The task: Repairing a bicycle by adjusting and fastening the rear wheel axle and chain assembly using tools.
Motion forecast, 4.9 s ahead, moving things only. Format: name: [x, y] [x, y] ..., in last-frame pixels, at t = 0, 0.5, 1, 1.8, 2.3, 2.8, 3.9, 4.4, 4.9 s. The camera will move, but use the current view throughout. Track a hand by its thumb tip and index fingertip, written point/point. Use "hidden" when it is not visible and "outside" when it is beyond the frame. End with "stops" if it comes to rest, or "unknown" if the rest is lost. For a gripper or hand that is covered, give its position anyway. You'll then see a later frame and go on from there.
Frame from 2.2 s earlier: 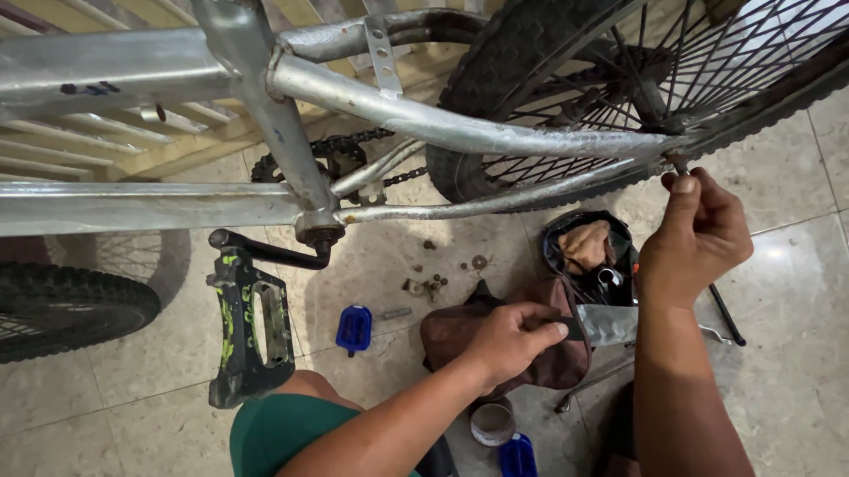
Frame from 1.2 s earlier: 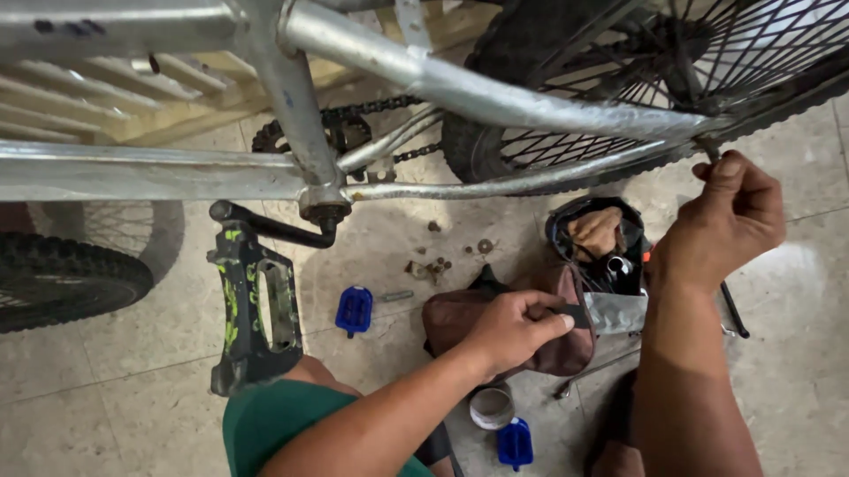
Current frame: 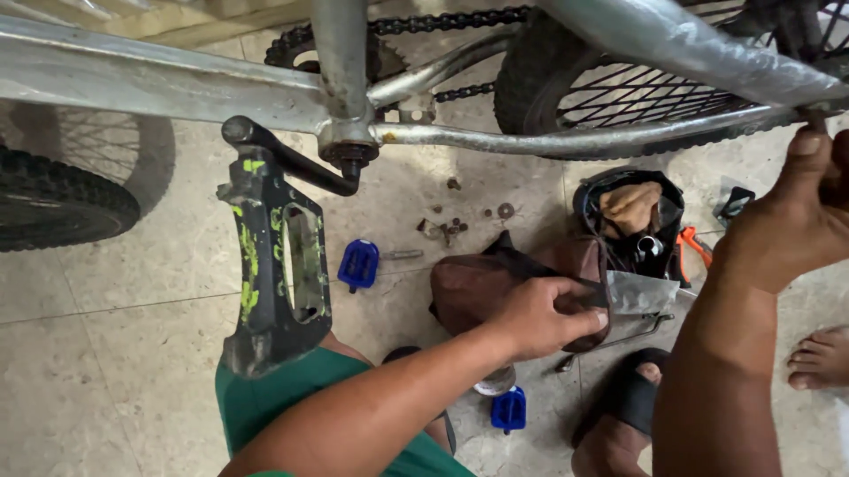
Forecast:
left hand: [601, 321]/[593, 303] [602, 325]/[591, 306] [602, 328]/[593, 313] [553, 428]/[529, 403] [544, 445]/[517, 421] [554, 447]/[533, 422] [523, 412]/[518, 398] [524, 407]/[524, 385] [524, 413]/[529, 389]
right hand: [812, 142]/[815, 142] [835, 158]/[809, 146] outside/[822, 138] [489, 221]/[498, 212] [468, 245]/[461, 222] [458, 208]/[455, 181] [471, 216]/[476, 200] [458, 244]/[449, 223] [480, 222]/[468, 208]

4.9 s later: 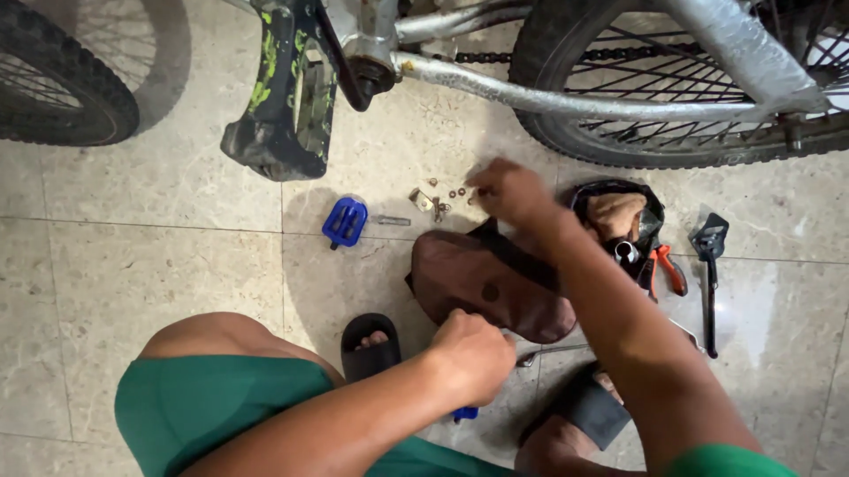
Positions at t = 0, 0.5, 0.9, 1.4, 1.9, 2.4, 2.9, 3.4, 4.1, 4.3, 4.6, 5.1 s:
left hand: [485, 373]/[493, 354] [485, 371]/[492, 352] [484, 374]/[492, 356] [481, 376]/[484, 361] [515, 384]/[512, 372] [498, 387]/[498, 377] [496, 381]/[495, 371] [497, 379]/[497, 369] stops
right hand: [475, 196]/[466, 182] [461, 203]/[461, 197] [474, 187]/[473, 174] [455, 180]/[455, 170] [537, 231]/[543, 211] [786, 163]/[814, 156] [777, 166]/[801, 161] [780, 164]/[793, 161] [774, 168]/[793, 164] [769, 168]/[792, 164] [769, 166]/[794, 163] [779, 166]/[794, 164]

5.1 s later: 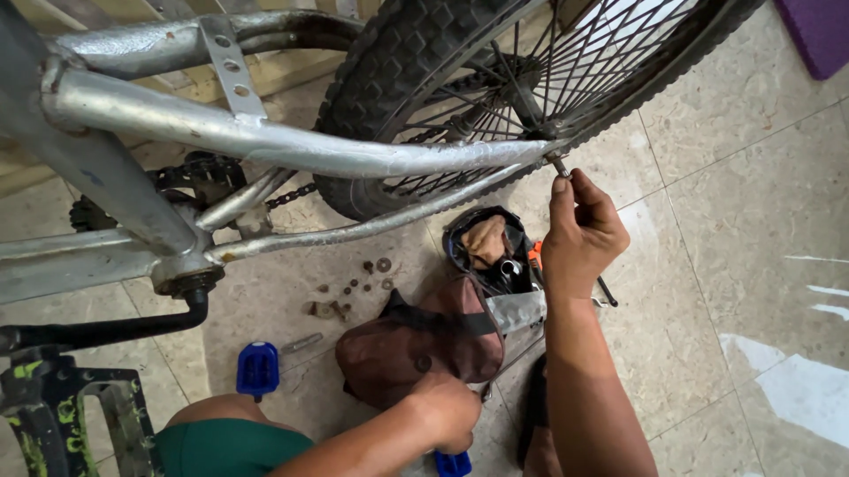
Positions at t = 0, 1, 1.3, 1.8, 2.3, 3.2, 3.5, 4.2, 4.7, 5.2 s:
left hand: [459, 438]/[456, 424] [460, 440]/[455, 427] [457, 440]/[454, 430] [456, 446]/[450, 435] [461, 450]/[457, 437] [455, 447]/[451, 436] [455, 449]/[451, 438] [451, 434]/[453, 417] [326, 287]/[324, 278] [314, 291]/[307, 278]
right hand: [564, 183]/[574, 174] [582, 175]/[550, 189] [547, 206]/[534, 210] [396, 292]/[405, 286] [476, 261]/[465, 255] [438, 264]/[430, 264] [569, 213]/[577, 199] [496, 246]/[489, 231] [403, 266]/[395, 259] [386, 293]/[384, 284]

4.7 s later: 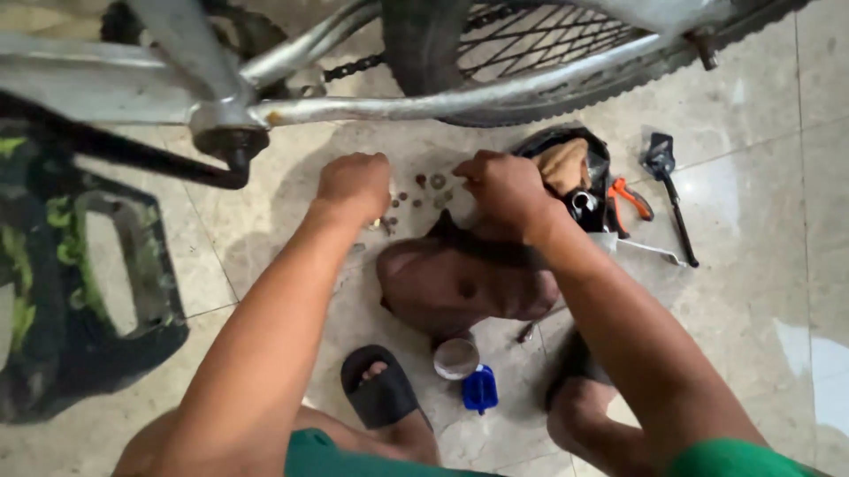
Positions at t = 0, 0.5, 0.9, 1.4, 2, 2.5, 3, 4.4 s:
flat metal washer: hidden hidden hidden [737, 90] [733, 59] [726, 60] [722, 96] [774, 61]
left hand: [380, 197]/[378, 188] [367, 200]/[361, 186] [392, 190]/[388, 180] [657, 167]/[653, 131] [713, 141]/[706, 64] [720, 145]/[710, 80] [708, 114]/[712, 102] [747, 87]/[752, 82]
right hand: [464, 185]/[456, 176] [442, 212]/[441, 202] [495, 238]/[493, 226] [750, 97]/[748, 86] [739, 71]/[739, 62] [733, 70]/[737, 61] [743, 96]/[745, 95] [823, 81]/[795, 69]

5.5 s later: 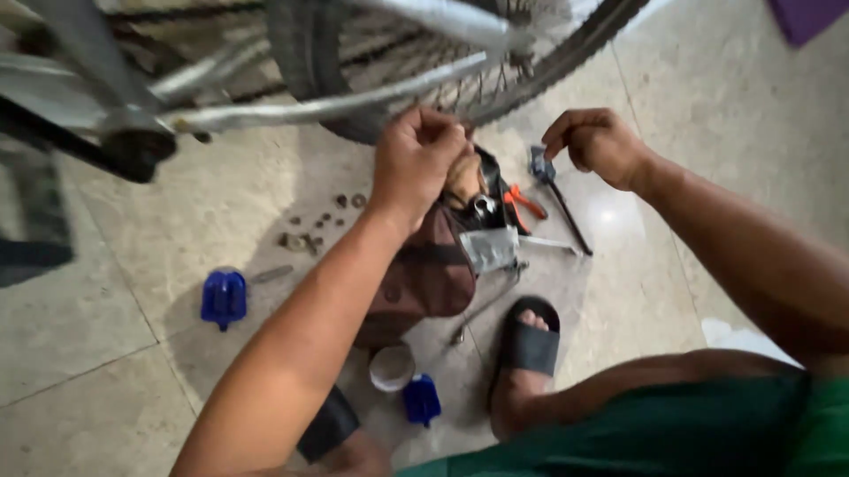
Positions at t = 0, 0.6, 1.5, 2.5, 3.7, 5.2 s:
orange-handled pliers: [515, 199] [515, 199] [590, 193] [561, 160] [594, 196] [577, 167]
flat metal washer: [468, 136] [484, 140] [502, 145] [533, 72] [551, 166] [534, 124]
left hand: [460, 127]/[460, 129] [476, 140]/[481, 134] [496, 151]/[500, 143] [516, 86]/[529, 69] [595, 165]/[599, 102] [530, 130]/[526, 133]
right hand: [576, 135]/[550, 133] [516, 219]/[532, 183] [593, 209]/[603, 217] [568, 208]/[548, 189] [579, 206]/[579, 193] [547, 191]/[560, 177]

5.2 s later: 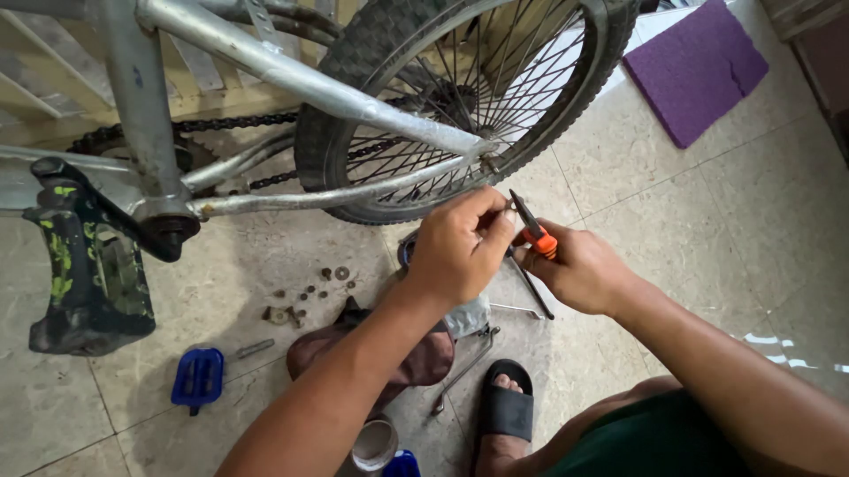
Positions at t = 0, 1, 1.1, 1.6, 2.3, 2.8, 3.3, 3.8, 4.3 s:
orange-handled pliers: [540, 238] [553, 250] [543, 260] [503, 282] stops
flat metal washer: [509, 207] [458, 206] [445, 218] [487, 209] [486, 171] [485, 169] [487, 169] [488, 169] [494, 164]
left hand: [507, 211]/[504, 213] [454, 210]/[453, 227] [439, 222]/[436, 238] [483, 214]/[480, 214] [493, 174]/[487, 172] [490, 176]/[484, 169] [495, 172]/[488, 168] stops
right hand: [518, 258]/[525, 246] [533, 267]/[546, 271] [530, 277]/[547, 280] [490, 254]/[496, 242] [493, 178]/[487, 175] [488, 179]/[487, 175] [486, 177]/[482, 176] [488, 177]/[484, 177] [493, 180]/[504, 162]

